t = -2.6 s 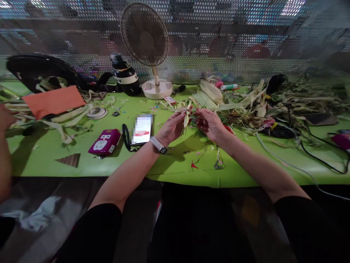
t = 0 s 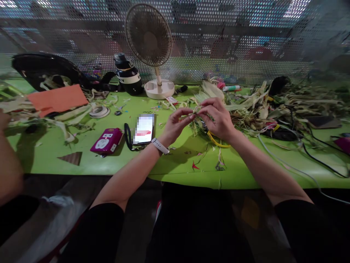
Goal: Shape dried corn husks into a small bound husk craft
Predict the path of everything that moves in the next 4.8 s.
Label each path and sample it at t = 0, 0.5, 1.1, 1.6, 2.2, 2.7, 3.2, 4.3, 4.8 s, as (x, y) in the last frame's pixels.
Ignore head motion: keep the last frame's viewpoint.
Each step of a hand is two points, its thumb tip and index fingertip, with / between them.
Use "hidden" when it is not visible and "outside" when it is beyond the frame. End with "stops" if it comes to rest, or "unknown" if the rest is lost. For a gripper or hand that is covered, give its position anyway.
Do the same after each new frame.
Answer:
small corn husk craft piece: (195, 121) (198, 133) (198, 135) (191, 141) (191, 137) (191, 136) (194, 138) (194, 137) (196, 142)
left hand: (196, 118)/(193, 115) (198, 130)/(197, 127) (198, 138)/(200, 139) (193, 143)/(192, 145) (194, 137)/(190, 139) (193, 135)/(191, 137) (196, 137)/(193, 139) (194, 142)/(193, 143) (197, 144)/(196, 143)
right hand: (199, 114)/(198, 116) (198, 114)/(199, 117) (197, 129)/(199, 130) (192, 135)/(193, 136) (195, 136)/(196, 137) (198, 128)/(199, 132) (195, 132)/(197, 136) (197, 133)/(199, 137) (197, 136)/(197, 141)

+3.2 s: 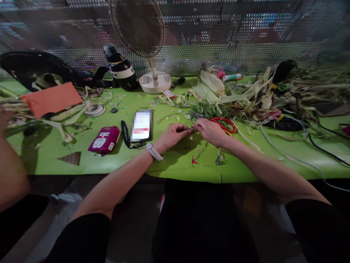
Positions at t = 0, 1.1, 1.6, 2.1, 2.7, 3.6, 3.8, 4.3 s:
right hand: (194, 126)/(196, 130) (196, 127)/(198, 132) (196, 131)/(197, 135) (198, 134)/(199, 137) (197, 135)/(198, 136) (192, 132)/(194, 133) (199, 133)/(196, 132) (200, 139)/(199, 140)

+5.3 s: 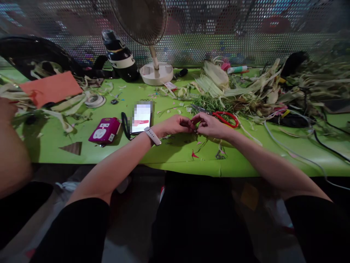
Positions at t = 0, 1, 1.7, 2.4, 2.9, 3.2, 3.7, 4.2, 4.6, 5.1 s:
left hand: (193, 133)/(194, 131) (191, 131)/(191, 128) (187, 130)/(188, 134) (186, 129)/(187, 130) (187, 131)/(186, 132) (189, 130)/(189, 132) (188, 130)/(188, 129) (189, 132)/(189, 128) stops

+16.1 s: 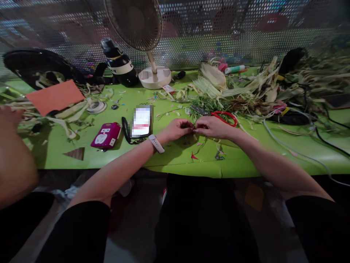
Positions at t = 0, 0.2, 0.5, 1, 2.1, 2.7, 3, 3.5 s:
right hand: (195, 131)/(198, 132) (200, 131)/(201, 131) (194, 132)/(199, 132) (199, 130)/(200, 132) (201, 128)/(195, 129) (197, 128)/(196, 129) stops

